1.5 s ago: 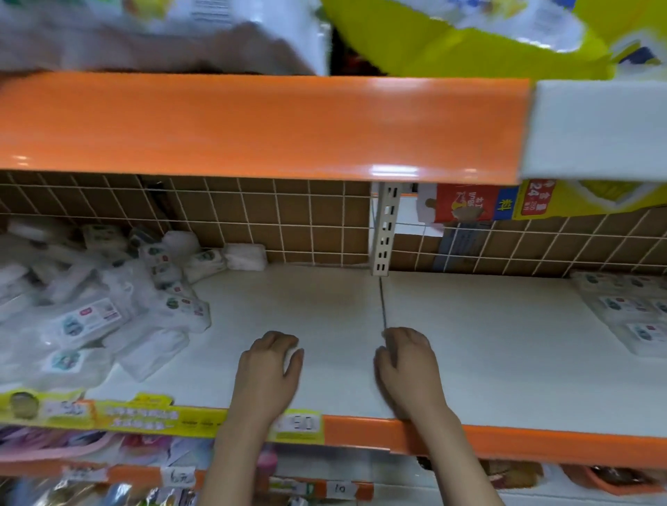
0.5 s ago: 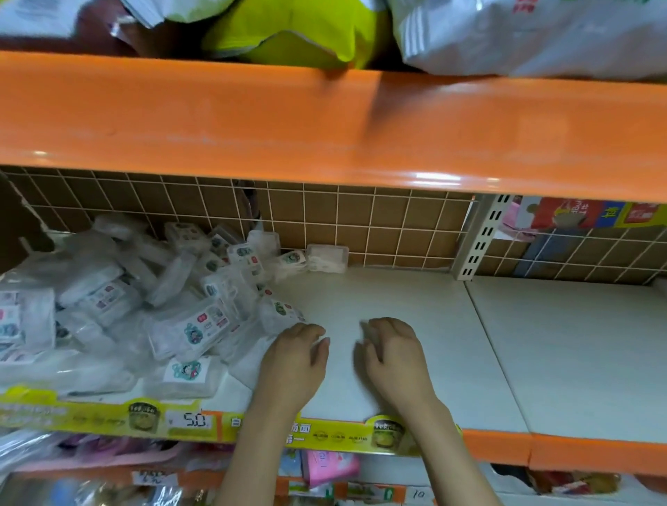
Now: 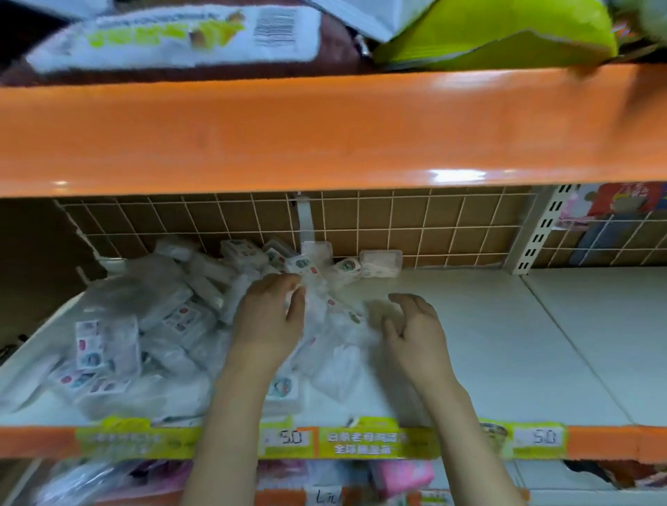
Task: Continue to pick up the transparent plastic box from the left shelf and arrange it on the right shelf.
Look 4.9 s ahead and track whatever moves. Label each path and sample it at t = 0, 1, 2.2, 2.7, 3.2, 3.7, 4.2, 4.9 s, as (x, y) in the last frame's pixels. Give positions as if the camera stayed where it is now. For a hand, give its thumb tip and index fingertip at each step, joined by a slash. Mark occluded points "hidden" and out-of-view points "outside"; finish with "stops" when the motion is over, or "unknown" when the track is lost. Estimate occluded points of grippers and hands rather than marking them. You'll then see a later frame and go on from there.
transparent plastic box with label: hidden hidden (139, 273) (152, 274) (194, 280) (320, 293) (467, 314) (478, 317)
transparent plastic box with label: (243, 252) (243, 252) (237, 254) (248, 232) (297, 294) (413, 310) (547, 323) (591, 327)
left hand: (296, 285)/(296, 284) (273, 307)/(258, 278) (126, 291)/(130, 254) (134, 291)/(151, 257) (177, 288)/(198, 255) (348, 314)/(328, 262) (501, 349)/(457, 285) (506, 324)/(456, 328)
right hand: (388, 320)/(387, 298) (346, 333)/(353, 314) (244, 283)/(234, 229) (259, 236)/(254, 213) (311, 314)/(300, 284) (427, 325)/(428, 300) (563, 341)/(558, 311) (614, 343)/(602, 315)

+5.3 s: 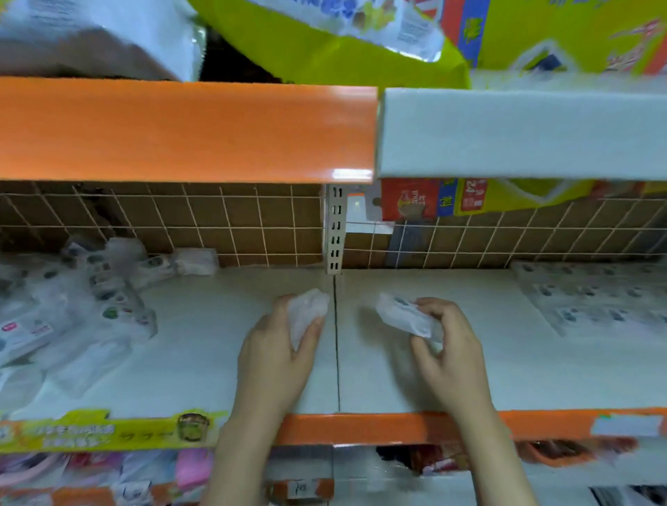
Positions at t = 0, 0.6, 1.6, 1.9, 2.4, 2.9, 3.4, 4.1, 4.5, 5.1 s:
transparent plastic box with label: (307, 314) (371, 329) (561, 369) (574, 375) (569, 364) (611, 361) (619, 350) (608, 352) stops
transparent plastic box with label: (409, 317) (462, 327) (624, 361) (637, 366) (658, 371) outside outside (651, 353) (641, 351) (655, 350)
left hand: (326, 318)/(306, 303) (391, 332)/(396, 313) (606, 374)/(568, 339) (644, 386)/(570, 346) (634, 379)/(562, 346) (660, 387)/(612, 350) (665, 356)/(605, 334) (543, 346)/(512, 340) (554, 347)/(516, 349) (447, 332)/(432, 324)
right hand: (416, 331)/(415, 308) (475, 346)/(467, 314) (656, 382)/(641, 344) outside/(655, 352) outside outside outside outside/(645, 342) outside/(637, 337) (542, 333)/(524, 327)

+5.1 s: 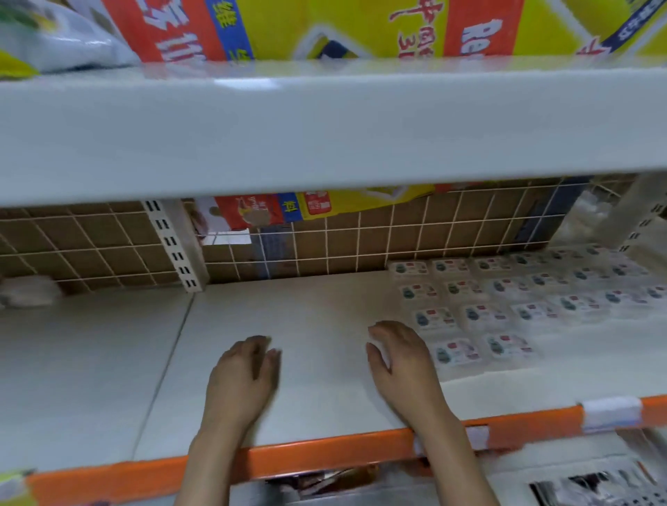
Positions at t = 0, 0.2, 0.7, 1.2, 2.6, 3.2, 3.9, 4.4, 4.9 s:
left hand: (274, 352)/(267, 342) (209, 367)/(208, 364) (186, 362)/(186, 355) (101, 361)/(116, 356) outside outside outside outside outside
right hand: (369, 345)/(365, 337) (314, 355)/(316, 348) (299, 359)/(303, 347) (233, 355)/(249, 336) (70, 364)/(89, 345) outside outside outside outside

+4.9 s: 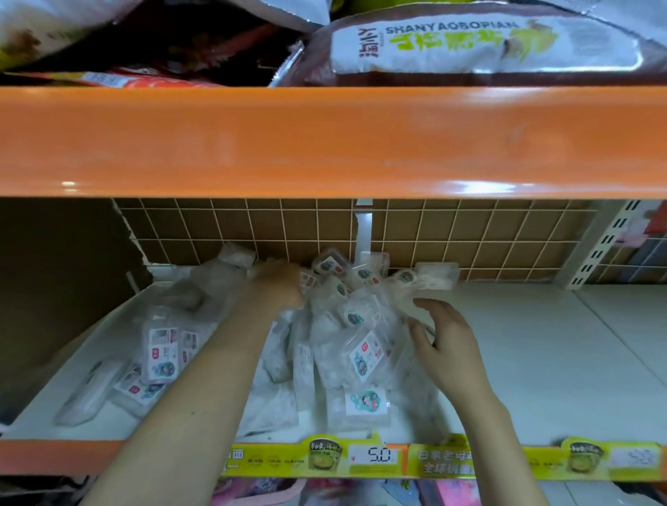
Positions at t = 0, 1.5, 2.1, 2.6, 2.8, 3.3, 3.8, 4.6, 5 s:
transparent plastic box with label: (273, 271) (334, 315) (390, 315) (530, 365) (521, 358) (517, 338) (646, 348) outside outside
transparent plastic box with label: hidden (442, 323) (486, 357) (630, 384) (631, 384) (634, 364) outside outside outside
left hand: (297, 299)/(294, 279) (317, 334)/(328, 304) (381, 327)/(393, 292) (543, 378)/(534, 349) (541, 372)/(513, 339) (541, 339)/(507, 311) outside/(630, 313) outside outside
right hand: (411, 319)/(413, 303) (424, 333)/(433, 298) (478, 377)/(493, 325) (638, 406)/(628, 364) (650, 404)/(622, 364) (652, 378)/(622, 340) outside outside outside

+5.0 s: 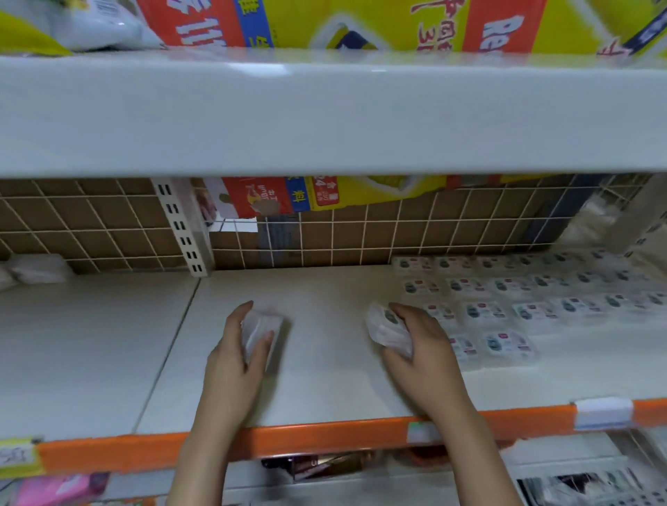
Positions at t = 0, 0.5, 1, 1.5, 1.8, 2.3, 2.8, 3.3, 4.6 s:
transparent plastic box with label: (262, 336) (390, 335) (435, 316) (602, 347) (574, 347) (564, 344) stops
transparent plastic box with label: (390, 329) (517, 339) (563, 346) (659, 350) (661, 354) (601, 335) (598, 338) stops
left hand: (275, 334)/(261, 301) (410, 337)/(390, 306) (459, 318)/(420, 290) (624, 365)/(599, 337) (582, 374)/(575, 348) (535, 351)/(502, 333) (497, 353)/(458, 346) (498, 356)/(463, 350) (284, 354)/(282, 348)
right hand: (392, 347)/(391, 306) (518, 359)/(519, 320) (569, 362)/(568, 326) outside/(663, 337) outside/(664, 342) (624, 360)/(607, 325) (614, 356)/(586, 326) (602, 339)/(578, 321) (374, 361)/(370, 343)

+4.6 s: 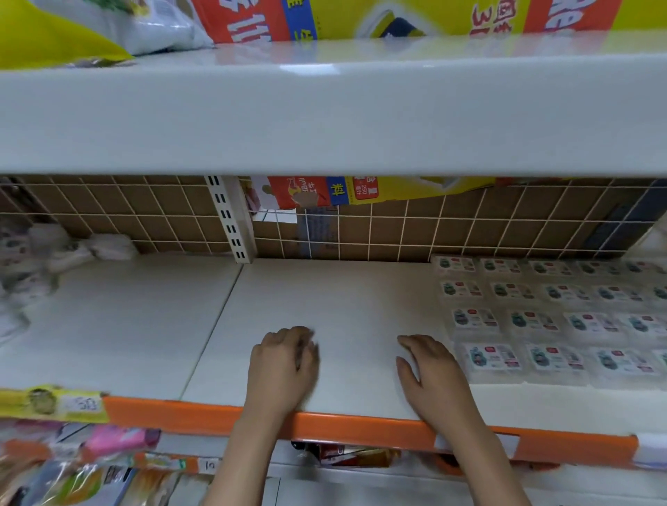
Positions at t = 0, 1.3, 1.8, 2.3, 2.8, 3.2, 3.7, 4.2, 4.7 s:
transparent plastic box with label: (113, 247) (113, 247) (113, 247) (113, 247) (113, 247) (110, 244) (125, 251) (94, 277) (101, 296)
transparent plastic box with label: hidden (14, 250) (14, 250) (14, 250) (14, 250) (14, 250) (14, 250) (15, 244) (49, 250)
left hand: (310, 343)/(310, 337) (93, 337)/(106, 334) (16, 308)/(38, 313) outside outside outside outside outside (32, 250)/(29, 238)
right hand: (400, 360)/(397, 341) (193, 338)/(205, 324) (103, 327)/(123, 314) (3, 317)/(42, 310) (6, 303)/(37, 293) (82, 253)/(95, 229) (106, 254)/(112, 238) (65, 291)/(67, 273) (71, 310)/(71, 289)

